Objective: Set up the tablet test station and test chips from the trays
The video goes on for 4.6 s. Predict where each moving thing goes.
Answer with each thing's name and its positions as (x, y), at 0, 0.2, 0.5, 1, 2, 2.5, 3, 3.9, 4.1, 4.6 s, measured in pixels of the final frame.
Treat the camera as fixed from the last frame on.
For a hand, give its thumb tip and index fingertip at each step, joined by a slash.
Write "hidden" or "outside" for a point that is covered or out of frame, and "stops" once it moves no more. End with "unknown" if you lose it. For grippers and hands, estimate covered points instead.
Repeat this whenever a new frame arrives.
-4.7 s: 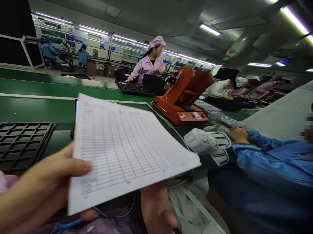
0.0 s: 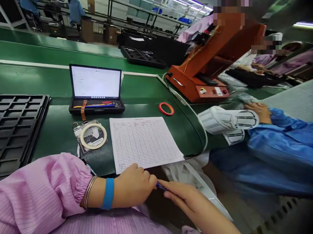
clear ballpoint pen with blue end: (169, 190) (174, 171) (187, 123) (144, 125) stops
blue pen cap: (159, 186) (159, 162) hidden hidden hidden hidden hidden hidden (133, 145) (135, 147)
left hand: (152, 185)/(149, 183) (147, 166)/(143, 168) (127, 158)/(125, 153) (127, 149)/(127, 148) (130, 148)/(128, 150) unknown

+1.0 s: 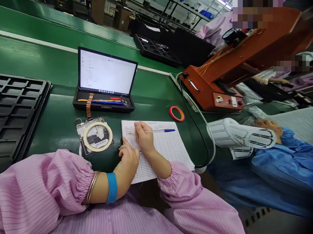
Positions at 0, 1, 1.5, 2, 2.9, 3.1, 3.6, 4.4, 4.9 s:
blue pen cap: hidden hidden hidden hidden hidden (139, 149) (140, 152) (133, 155) (134, 153)

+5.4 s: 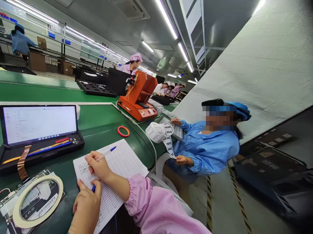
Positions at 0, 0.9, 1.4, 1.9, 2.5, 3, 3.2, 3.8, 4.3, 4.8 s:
left hand: (88, 193)/(91, 183) (96, 192)/(96, 186) (96, 192)/(96, 186) (96, 191)/(95, 189) (93, 192)/(94, 191) (91, 195)/(92, 194) (90, 193)/(92, 193) (93, 191)/(94, 190) (93, 190)/(93, 189) (88, 191)/(91, 189)
right hand: (85, 154)/(91, 161) (88, 155)/(92, 165) (88, 155)/(90, 164) (88, 155)/(90, 164) (87, 155)/(89, 164) (92, 152)/(93, 162) (92, 150)/(93, 161) stops

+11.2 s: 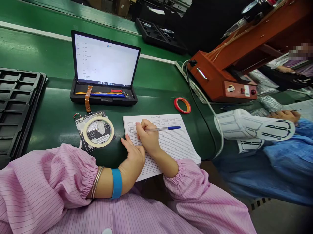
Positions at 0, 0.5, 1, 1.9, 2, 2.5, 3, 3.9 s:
clear ballpoint pen with blue end: (159, 129) (158, 129) (184, 123) (181, 129) (182, 129) (181, 129) (186, 130) hidden
left hand: (139, 151)/(132, 147) (138, 151)/(132, 147) (136, 151)/(131, 149) (135, 153)/(128, 150) (135, 153)/(129, 150) (135, 153)/(129, 151) (135, 153)/(129, 150) outside
right hand: (136, 122)/(143, 133) (137, 122)/(143, 133) (167, 112)/(170, 123) (163, 120)/(168, 130) stops

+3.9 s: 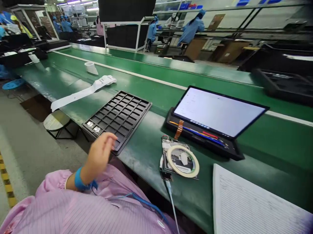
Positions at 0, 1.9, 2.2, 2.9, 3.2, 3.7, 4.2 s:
small circuit chip with white label: (97, 129) hidden outside hidden hidden hidden hidden

